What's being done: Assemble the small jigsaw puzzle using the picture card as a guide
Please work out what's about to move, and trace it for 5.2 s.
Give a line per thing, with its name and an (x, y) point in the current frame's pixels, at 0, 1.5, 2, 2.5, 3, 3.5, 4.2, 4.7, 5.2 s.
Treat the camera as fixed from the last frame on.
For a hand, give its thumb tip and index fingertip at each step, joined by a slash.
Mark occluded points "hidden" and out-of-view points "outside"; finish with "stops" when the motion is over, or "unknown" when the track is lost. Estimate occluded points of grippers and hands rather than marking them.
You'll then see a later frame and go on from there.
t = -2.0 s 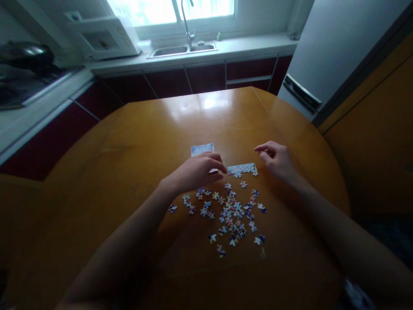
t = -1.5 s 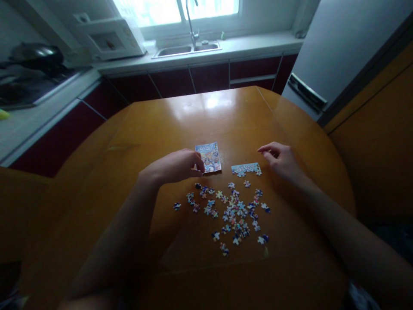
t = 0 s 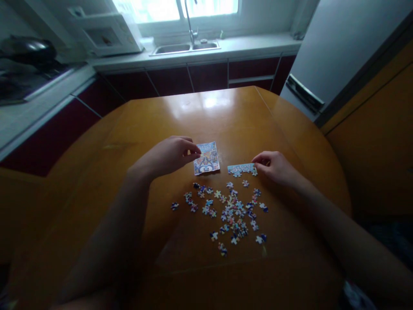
puzzle edge piece: hidden hidden hidden hidden (229, 208) (255, 162) (255, 166) (255, 173) (255, 173)
light blue puzzle piece: (239, 204) (244, 184) (244, 182) (243, 198) stops
left hand: (200, 156)/(199, 158) (216, 168)/(217, 171) (236, 181)/(240, 177) (225, 165)/(227, 166) (225, 165)/(227, 167) (231, 169)/(233, 172) (245, 184)/(251, 177) (242, 182)/(250, 177) (243, 181)/(250, 177)
right hand: (255, 165)/(252, 165) (246, 183)/(244, 183) (245, 181)/(242, 177) (247, 195)/(247, 199) (235, 210)/(228, 212) (258, 163)/(256, 163) (256, 166)/(252, 167) (258, 172)/(251, 175) (257, 170)/(250, 175)

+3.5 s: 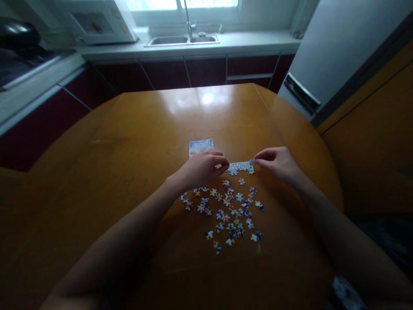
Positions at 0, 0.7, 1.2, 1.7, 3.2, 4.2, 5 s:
puzzle edge piece: (252, 161) (252, 165) (251, 171) (251, 171) (251, 172) hidden hidden
light blue puzzle piece: (239, 197) (239, 197) (239, 197) (239, 197) (236, 194) (239, 170) (239, 170)
left hand: (228, 168)/(229, 171) (241, 183)/(248, 176) (238, 180)/(246, 176) (239, 180)/(246, 175) (222, 156)/(228, 158) (229, 173)/(235, 176) (229, 173)/(236, 175)
right hand: (255, 162)/(253, 161) (253, 165)/(249, 165) (254, 170)/(248, 173) (254, 169)/(247, 173) (240, 200)/(239, 199) (241, 167)/(237, 171) (240, 167)/(239, 169)

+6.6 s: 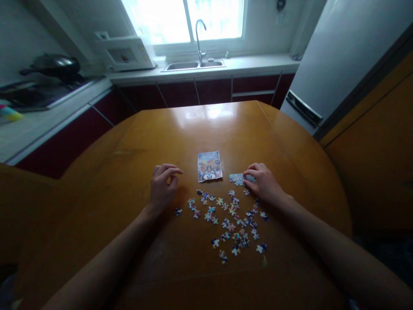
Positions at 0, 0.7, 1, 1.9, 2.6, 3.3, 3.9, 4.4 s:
right hand: (244, 181)/(243, 177) (251, 173)/(247, 173) (248, 193)/(246, 199) (247, 199)/(249, 202) (250, 201)/(247, 205) (250, 200)/(246, 203) (249, 188)/(247, 190) (255, 174)/(253, 175)

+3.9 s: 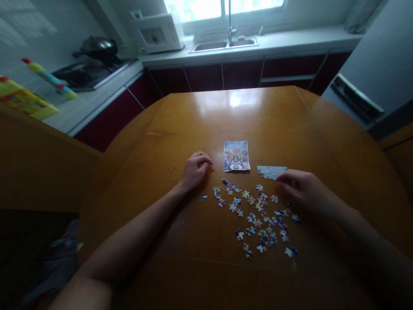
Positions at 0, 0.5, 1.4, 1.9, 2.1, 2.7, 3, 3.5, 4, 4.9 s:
left hand: (206, 163)/(212, 166) (207, 163)/(212, 166) (208, 161)/(212, 164) (208, 162)/(212, 165) (208, 162)/(213, 165) (208, 162)/(213, 165) (208, 162)/(213, 165) (208, 162)/(213, 164) (208, 162)/(213, 165) (215, 164)/(221, 166)
right hand: (281, 184)/(277, 185) (289, 170)/(285, 171) (286, 173)/(283, 173) (271, 190)/(266, 192) (280, 178)/(274, 178) (291, 166)/(286, 165) stops

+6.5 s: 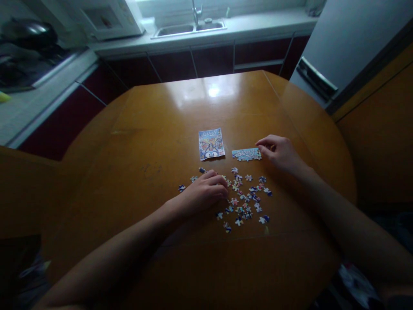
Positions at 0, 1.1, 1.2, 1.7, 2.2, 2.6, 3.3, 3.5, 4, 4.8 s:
blue and white puzzle piece: (226, 198) (226, 166) stops
left hand: (226, 196)/(227, 199) (223, 165)/(226, 166) (222, 165)/(225, 166) (232, 165)/(231, 167) (227, 161)/(229, 161) (210, 171)/(214, 171) (214, 173)/(219, 173) stops
right hand: (259, 147)/(256, 148) (260, 146)/(256, 147) (260, 146)/(256, 146) (260, 146)/(257, 146) (261, 146)/(258, 146) (260, 150)/(257, 150) (260, 179)/(259, 183) (263, 171)/(261, 174) (258, 173)/(257, 175) (256, 175)/(256, 179)

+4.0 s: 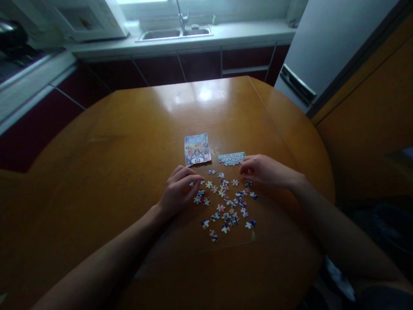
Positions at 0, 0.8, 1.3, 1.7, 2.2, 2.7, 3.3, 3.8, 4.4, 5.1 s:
left hand: (200, 181)/(205, 181) (201, 181)/(205, 181) (200, 181)/(204, 181) (200, 182)/(204, 182) (184, 171)/(188, 170) (174, 163)/(178, 164) (178, 165)/(181, 168) (187, 174)/(183, 176) (186, 174)/(187, 175) (193, 186)/(195, 184)
right hand: (244, 178)/(244, 180) (242, 180)/(242, 184) (247, 203)/(246, 209) (247, 201)/(251, 209) (240, 185)/(241, 191) (243, 157)/(243, 162) (232, 171)/(228, 171) (235, 166)/(232, 166) (235, 165)/(232, 166) (245, 150)/(243, 145)

